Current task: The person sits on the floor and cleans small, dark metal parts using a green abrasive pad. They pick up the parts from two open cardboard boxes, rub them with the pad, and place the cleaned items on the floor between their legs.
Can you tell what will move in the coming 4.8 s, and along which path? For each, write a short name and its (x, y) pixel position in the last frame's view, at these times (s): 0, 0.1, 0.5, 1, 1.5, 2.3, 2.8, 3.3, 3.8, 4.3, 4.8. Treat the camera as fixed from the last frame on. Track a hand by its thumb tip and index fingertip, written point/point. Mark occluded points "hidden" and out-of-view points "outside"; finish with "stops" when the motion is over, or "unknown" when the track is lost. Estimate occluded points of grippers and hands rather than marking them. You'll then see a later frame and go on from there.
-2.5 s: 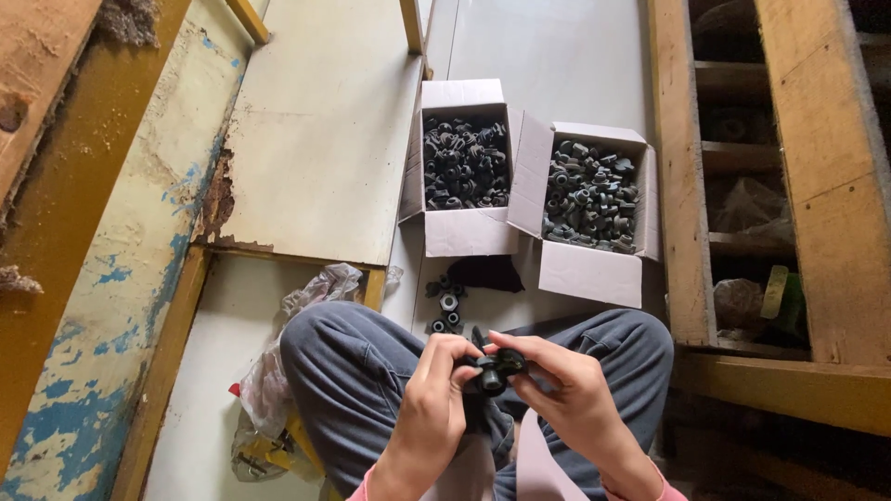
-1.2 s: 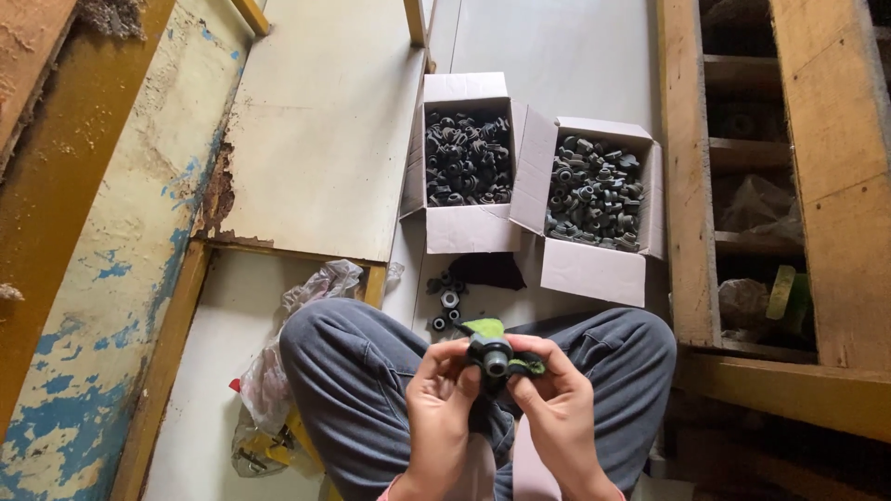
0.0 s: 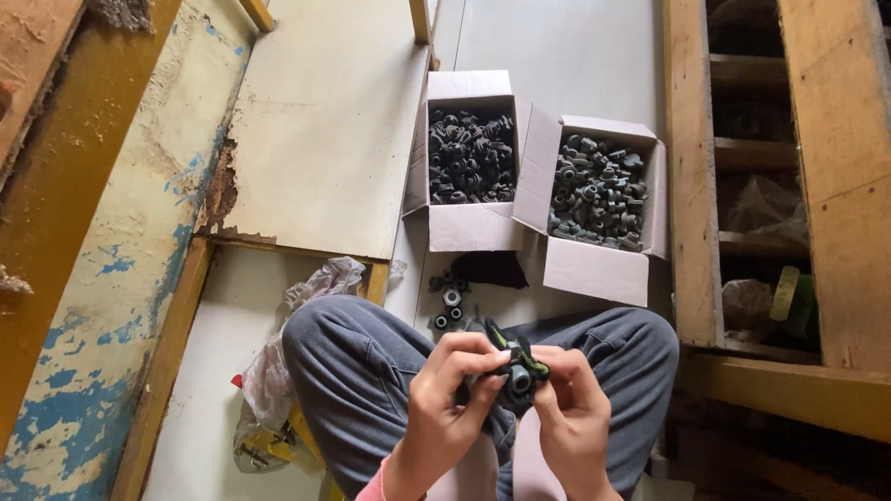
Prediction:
small dark grey metal part: (518, 377) (514, 381) (508, 381) (511, 361) (501, 364) (516, 363) (490, 355) stops
green and black abrasive pad: (512, 354) (507, 352) (512, 359) (506, 364) (529, 360) (535, 349) (536, 345) (525, 363) (520, 358) (513, 354) (498, 352)
left hand: (494, 376)/(503, 360) (492, 372)/(496, 364) (478, 369)/(489, 369) (477, 373)/(479, 360) (489, 372)/(494, 347) (511, 376)/(507, 347) (473, 358)/(484, 345) (465, 354)/(480, 344) (489, 378)/(476, 334) (493, 385)/(481, 356) (487, 375)/(471, 324)
right hand: (537, 381)/(531, 370) (532, 388)/(529, 369) (524, 384)/(515, 364) (539, 379)/(539, 361) (541, 376)/(540, 373) (551, 348)/(540, 359) (570, 350)/(569, 324) (539, 370)/(541, 360) (510, 374)/(513, 369) (515, 378)/(515, 371) (516, 382)/(511, 372)

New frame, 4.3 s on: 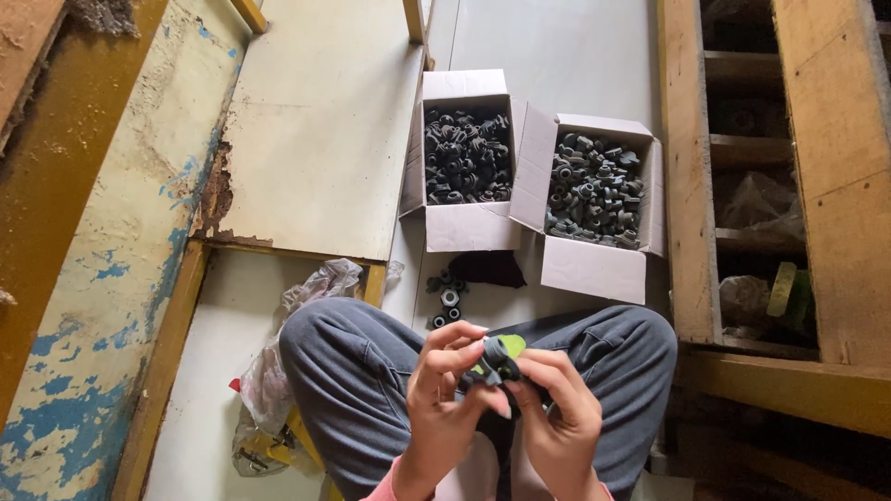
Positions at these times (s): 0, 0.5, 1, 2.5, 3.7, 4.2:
green and black abrasive pad: (512, 354) (498, 352) (501, 346) (509, 339) (497, 343) (497, 346)
left hand: (492, 385)/(480, 356) (486, 376)/(470, 325) (487, 385)/(468, 347) (480, 367)/(487, 337) (486, 390)/(480, 358) (485, 375)/(468, 340)
right hand: (515, 378)/(514, 371) (516, 382)/(510, 372) (520, 382)/(513, 375) (524, 362)/(519, 351) (498, 370)/(492, 353) (514, 370)/(513, 352)

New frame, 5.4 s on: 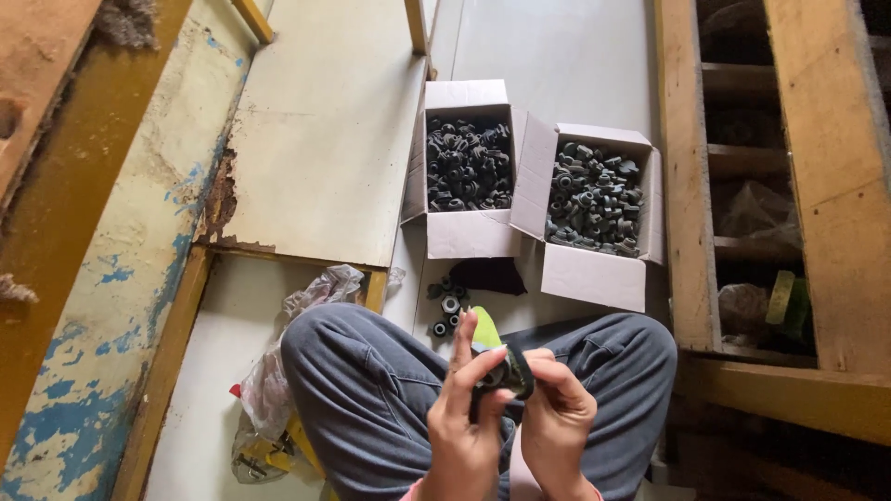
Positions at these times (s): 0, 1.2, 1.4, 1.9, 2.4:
small dark grey metal part: (494, 369) (491, 347) (508, 366) (477, 355) (491, 350)
green and black abrasive pad: (501, 352) (508, 348) (515, 351) (488, 344) (533, 360)
left hand: (500, 382)/(502, 354) (476, 358)/(474, 357) (491, 364)/(492, 353) (475, 363)/(473, 350) (469, 350)/(471, 342)
right hand: (524, 380)/(526, 372) (521, 360)/(518, 350) (537, 357)/(525, 353) (500, 366)/(497, 350) (578, 339)/(570, 338)

